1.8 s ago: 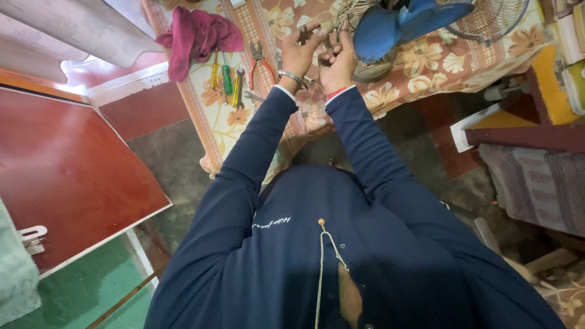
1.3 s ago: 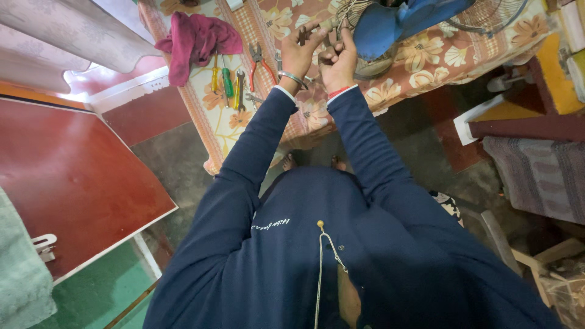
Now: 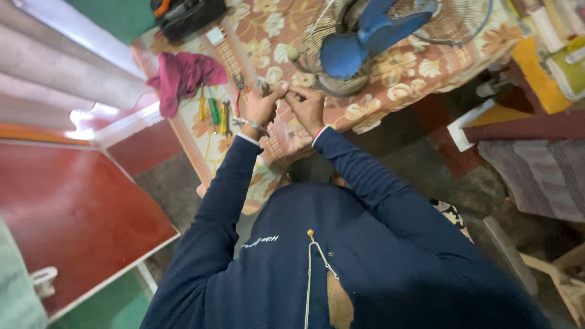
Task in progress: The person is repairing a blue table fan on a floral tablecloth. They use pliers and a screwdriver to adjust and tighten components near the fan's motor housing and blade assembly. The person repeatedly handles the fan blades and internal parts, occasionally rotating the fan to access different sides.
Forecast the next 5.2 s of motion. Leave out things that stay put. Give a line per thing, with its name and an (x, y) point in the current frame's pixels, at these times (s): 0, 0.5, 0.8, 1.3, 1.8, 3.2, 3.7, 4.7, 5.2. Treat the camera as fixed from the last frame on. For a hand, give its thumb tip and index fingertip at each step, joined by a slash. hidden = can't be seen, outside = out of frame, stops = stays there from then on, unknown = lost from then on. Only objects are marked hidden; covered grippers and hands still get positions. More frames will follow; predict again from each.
blue table fan: (361, 41) (361, 41) (361, 41) (361, 41) (352, 57) (359, 53) (345, 53) stops
dark metal wrench: (263, 88) (236, 64) (241, 61) (232, 75) stops
long silver wrench: (254, 98) (254, 98) (254, 98) (254, 98) (254, 98) (254, 98) (254, 98) (254, 98) (263, 121)
left hand: (284, 87)/(283, 96) (246, 62)/(239, 65) (251, 64)/(243, 62) (272, 74)/(268, 55) (297, 74)/(292, 60) (289, 74)/(285, 67) (243, 98)/(234, 92) (269, 113)/(251, 113) (275, 123)/(277, 125)
right hand: (285, 93)/(286, 89) (284, 87)/(289, 72) (286, 92)/(296, 74) (289, 79)/(297, 60) (298, 74)/(301, 68) (303, 74)/(309, 51) (300, 98)/(308, 77) (310, 124)/(306, 113) (316, 96)/(310, 100)

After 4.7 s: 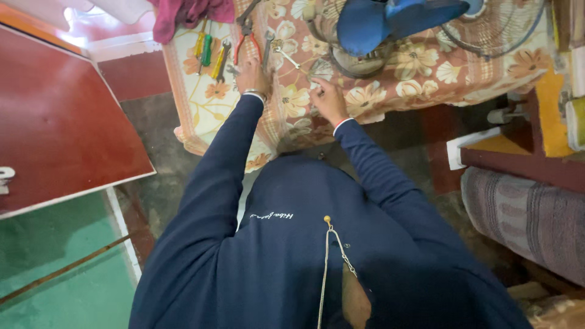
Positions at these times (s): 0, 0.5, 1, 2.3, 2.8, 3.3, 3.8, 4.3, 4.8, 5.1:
blue table fan: (379, 20) (379, 20) (365, 8) outside outside stops
long silver wrench: (267, 51) (268, 72) (295, 46) hidden (295, 6) hidden hidden hidden hidden hidden
left hand: (273, 68)/(254, 63) (276, 82)/(277, 85) (295, 70)/(291, 62) (321, 27)/(308, 20) (302, 15)/(296, 23) (309, 25)/(301, 28) (301, 32)/(291, 17) (307, 26)/(301, 22) (305, 29)/(298, 22) (298, 27)/(292, 25)
right hand: (314, 91)/(313, 78) (329, 62)/(321, 65) (358, 40)/(356, 52) (363, 24)/(360, 34) (367, 21)/(363, 30) (361, 21)/(358, 34) stops

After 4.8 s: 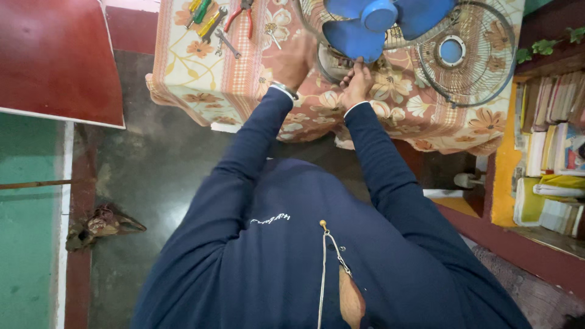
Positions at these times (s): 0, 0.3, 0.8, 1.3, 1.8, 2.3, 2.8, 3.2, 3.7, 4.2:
blue table fan: (373, 22) (373, 25) (376, 33) (370, 89) (359, 105) (351, 103) (345, 104) (350, 105) (356, 95) (351, 101)
long silver wrench: hidden hidden (272, 77) (250, 81) (247, 111) stops
left hand: (311, 48)/(306, 40) (306, 44)/(301, 40) (268, 82)/(268, 87) (267, 83)/(261, 67) (322, 96)/(324, 82) (324, 104)/(322, 91) (321, 99)/(326, 85) (349, 100)/(352, 81) (316, 90)/(326, 80) (321, 98)/(317, 88)
right hand: (360, 59)/(356, 69) (361, 61)/(355, 69) (335, 65)/(332, 68) (310, 74)/(327, 62) (324, 94)/(332, 92) (328, 104)/(333, 97) (355, 101)/(361, 105) (367, 95)/(368, 101) (327, 84)/(338, 77) (326, 92)/(339, 86)

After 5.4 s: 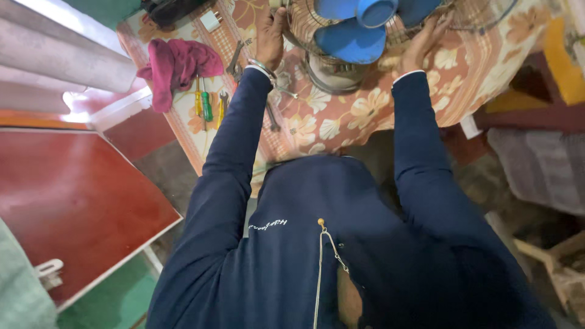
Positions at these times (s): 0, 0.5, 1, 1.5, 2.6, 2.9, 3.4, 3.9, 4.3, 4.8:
blue table fan: (356, 27) (351, 14) outside outside outside (324, 12) (332, 12) (329, 14) (329, 14) (321, 13)
dark metal wrench: (235, 57) (235, 57) (235, 57) (235, 57) (235, 57) (235, 57) (235, 57) (187, 59) (134, 55) (14, 46)
left hand: (283, 11)/(287, 17) outside/(259, 6) outside/(209, 6) outside/(175, 12) outside (224, 3)/outside (222, 13)/(230, 9) (220, 73)/(214, 72) (209, 63)/(206, 63) (225, 26)/(217, 23)
right hand: (441, 17)/(450, 14) outside outside outside outside outside outside (328, 74)/(329, 74) (260, 54)/(257, 51) (243, 29)/(239, 17)

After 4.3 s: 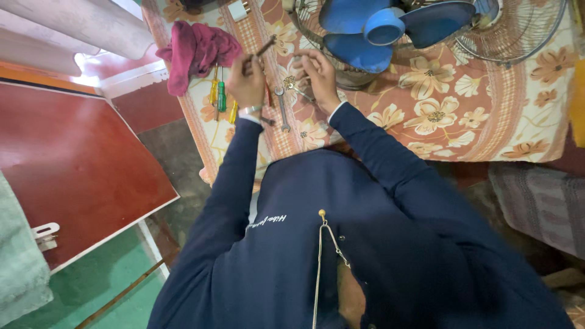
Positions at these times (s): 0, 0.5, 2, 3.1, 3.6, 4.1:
dark metal wrench: (261, 51) (289, 20) (290, 35) (292, 30) hidden hidden
left hand: (254, 59)/(251, 58) (290, 27)/(284, 23) (291, 50)/(286, 55) (294, 29)/(289, 24) outside/(286, 13) outside/(295, 5)
right hand: (306, 58)/(302, 54) (295, 31)/(293, 19) (302, 25)/(296, 32) (306, 21)/(302, 19) (303, 21)/(300, 31) (301, 22)/(300, 29)

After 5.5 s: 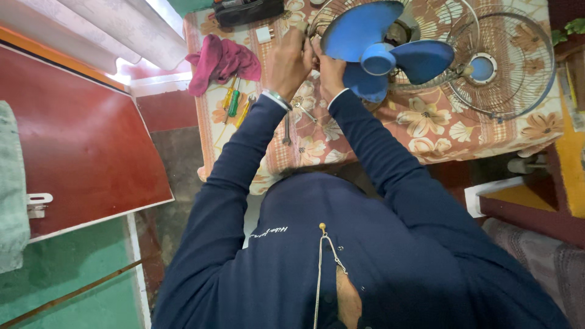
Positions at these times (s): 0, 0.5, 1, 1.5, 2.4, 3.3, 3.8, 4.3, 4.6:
dark metal wrench: (308, 32) (304, 46) (306, 51) (305, 57) (307, 60) (310, 53) (322, 16) hidden hidden
left hand: (309, 41)/(300, 38) (303, 56)/(298, 57) (305, 61)/(299, 65) (304, 67)/(300, 69) (305, 76)/(300, 80) (306, 69)/(303, 68) (319, 18)/(316, 13) (325, 5)/outside (324, 9)/(320, 3)
right hand: (316, 43)/(318, 43) (315, 47)/(318, 43) (319, 43)/(321, 47) (318, 43)/(320, 39) (322, 44)/(323, 40) (325, 40)/(327, 36) (325, 33)/(326, 35) stops

